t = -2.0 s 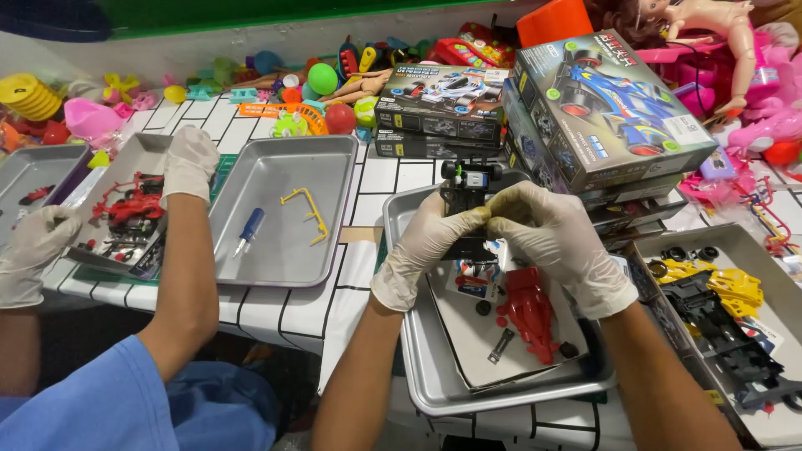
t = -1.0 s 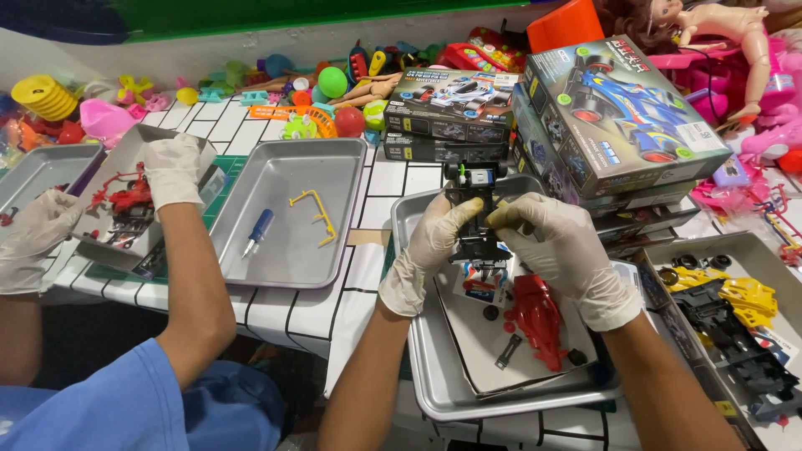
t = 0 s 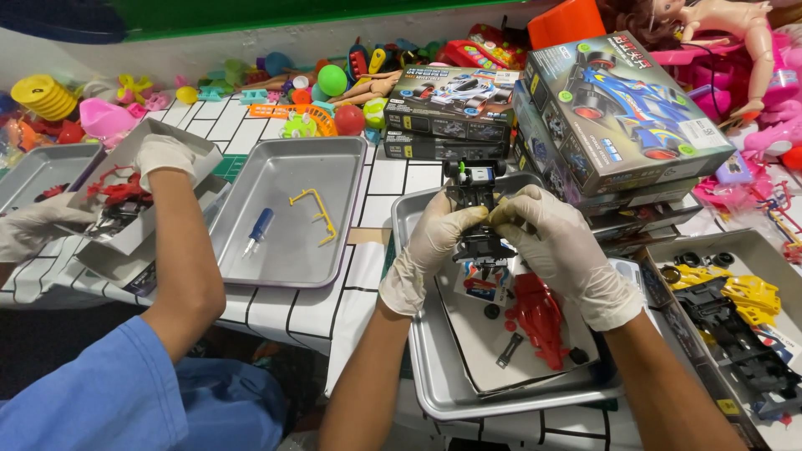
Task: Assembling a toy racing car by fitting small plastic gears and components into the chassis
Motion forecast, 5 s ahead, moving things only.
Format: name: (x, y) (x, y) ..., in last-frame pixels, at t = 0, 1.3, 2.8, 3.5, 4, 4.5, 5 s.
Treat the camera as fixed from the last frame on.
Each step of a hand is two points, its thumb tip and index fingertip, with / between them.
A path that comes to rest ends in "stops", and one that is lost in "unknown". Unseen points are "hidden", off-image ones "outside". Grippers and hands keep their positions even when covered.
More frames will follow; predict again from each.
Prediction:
left hand: (495, 208)/(494, 188) (488, 212)/(475, 182) (503, 226)/(497, 186) (508, 228)/(499, 190) (508, 224)/(509, 209) (510, 223)/(510, 201) (515, 226)/(512, 200)
right hand: (496, 230)/(497, 222) (507, 214)/(493, 207) (505, 226)/(509, 202) (514, 224)/(507, 213) (516, 219)/(509, 209) (514, 219)/(505, 208) (509, 216)/(501, 208)

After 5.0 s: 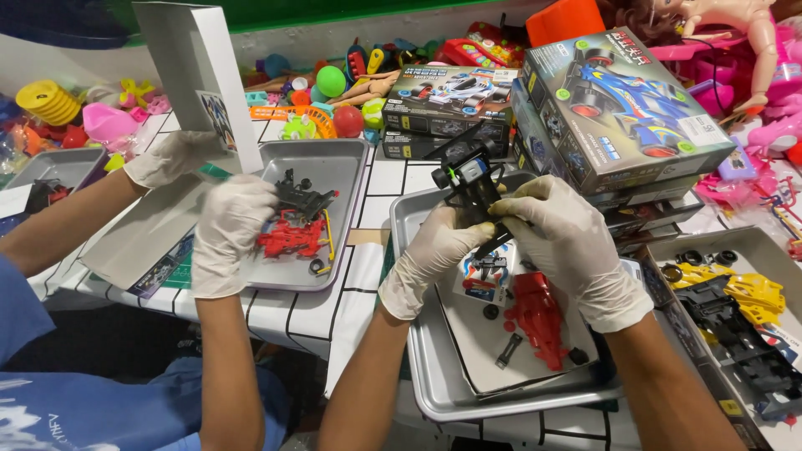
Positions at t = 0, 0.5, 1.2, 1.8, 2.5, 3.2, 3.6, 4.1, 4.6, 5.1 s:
black toy car chassis: (480, 200) (481, 202) (479, 200) (482, 203) (482, 202) (487, 202) (485, 207) (494, 215) stops
left hand: (511, 226)/(508, 200) (490, 232)/(491, 214) (495, 226)/(498, 209) (485, 221)/(487, 210) (498, 219)/(502, 211) (508, 210)/(505, 230) (497, 210)/(498, 202) (486, 219)/(466, 202) (501, 213)/(500, 206) (484, 203)/(485, 203)
right hand: (505, 216)/(496, 208) (502, 225)/(505, 219) (507, 217)/(510, 199) (508, 224)/(494, 224) (502, 224)/(496, 216) (505, 218)/(505, 213) (513, 213)/(510, 196) (517, 212)/(511, 199) (508, 213)/(508, 192) (504, 217)/(503, 204)

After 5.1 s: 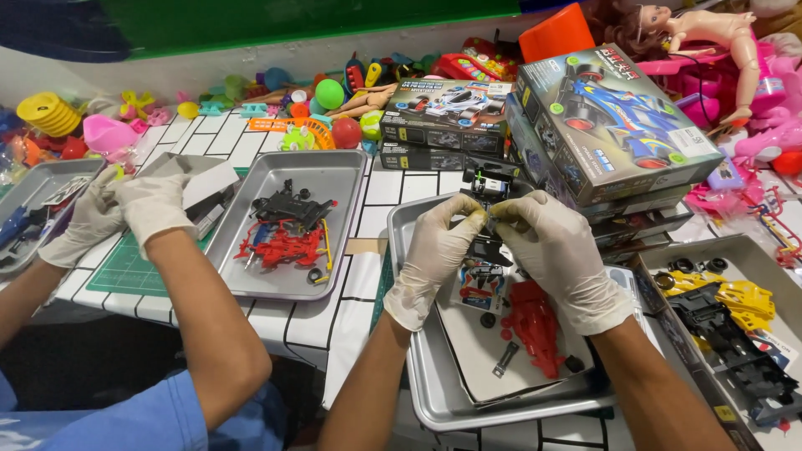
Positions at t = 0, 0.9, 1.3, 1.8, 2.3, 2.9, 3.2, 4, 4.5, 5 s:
black toy car chassis: (487, 218) (487, 227) (489, 221) (491, 219) (489, 215) (484, 203) (482, 200) (480, 199) (487, 198) (494, 201)

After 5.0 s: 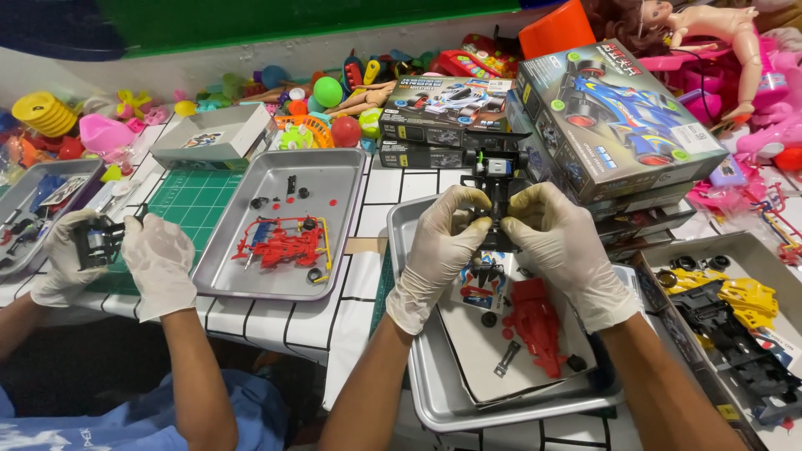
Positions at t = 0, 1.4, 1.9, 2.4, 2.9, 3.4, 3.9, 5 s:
black toy car chassis: (496, 199) (493, 200) (490, 199) (459, 182) (457, 186) (451, 184) stops
left hand: (486, 216)/(487, 199) (497, 222)/(496, 210) (495, 223)/(496, 209) (469, 203)/(464, 192) (475, 206)/(466, 194) (474, 202)/(468, 187) (447, 189)/(448, 181) (434, 187)/(434, 184)
right hand: (500, 229)/(511, 208) (501, 234)/(514, 221) (498, 232)/(509, 221) (501, 243)/(498, 230) (494, 271)/(492, 257) (506, 253)/(511, 244) (496, 278)/(496, 269) (498, 264)/(487, 240)

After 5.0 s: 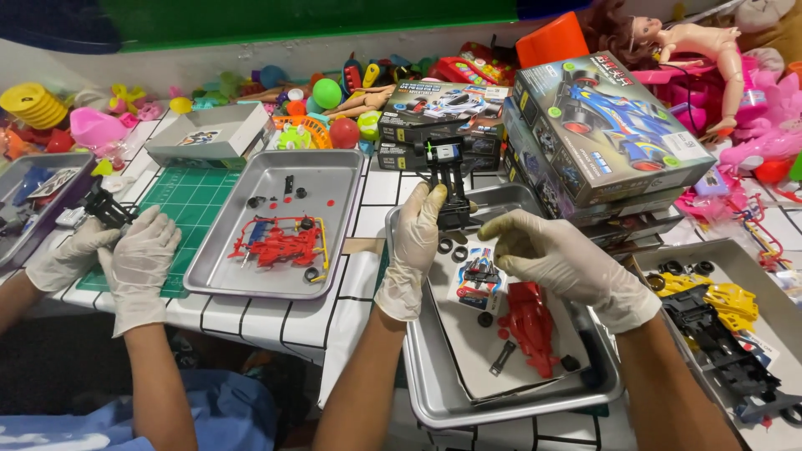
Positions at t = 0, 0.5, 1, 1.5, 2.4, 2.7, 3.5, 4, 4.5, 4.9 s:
black toy car chassis: (447, 184) (464, 196) (476, 201) (481, 205) (494, 213) (493, 212) (491, 206) (484, 202) (488, 203) (489, 205)
left hand: (435, 190)/(434, 187) (453, 204)/(455, 197) (464, 214)/(464, 202) (473, 214)/(476, 203) (471, 213)/(490, 210) (463, 214)/(477, 206) (446, 209)/(466, 204) (475, 218)/(458, 193) (504, 218)/(484, 178) (479, 222)/(462, 191)
right hand: (498, 266)/(487, 242) (498, 229)/(497, 209) (500, 221)/(497, 212) (495, 224)/(496, 218) (494, 231)/(495, 226) (492, 230)/(493, 226) (497, 221)/(497, 224) (503, 227)/(521, 202) (500, 229)/(498, 216) (500, 230)/(496, 220)

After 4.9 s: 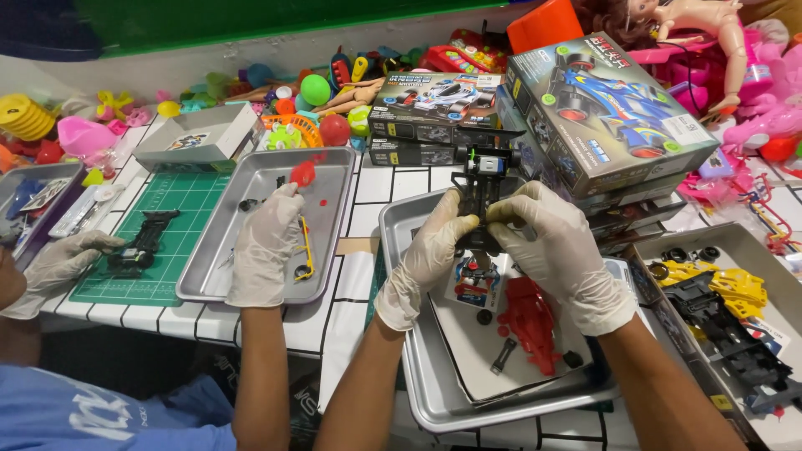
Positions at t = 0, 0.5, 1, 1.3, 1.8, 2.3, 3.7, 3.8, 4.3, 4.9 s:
left hand: (473, 217)/(455, 185) (501, 213)/(475, 174) (493, 219)/(490, 179) (484, 219)/(486, 183) (470, 226)/(475, 196) (469, 226)/(473, 199) (479, 224)/(479, 188) (476, 224)/(476, 190) (470, 225)/(468, 191) (481, 215)/(475, 178)
right hand: (494, 225)/(489, 215) (496, 226)/(498, 216) (496, 226)/(497, 223) (496, 230)/(496, 223) (500, 229)/(501, 220) (503, 228)/(505, 219) (503, 229)/(494, 219) (502, 232)/(496, 222) (503, 218)/(504, 209) (497, 224)/(500, 220)

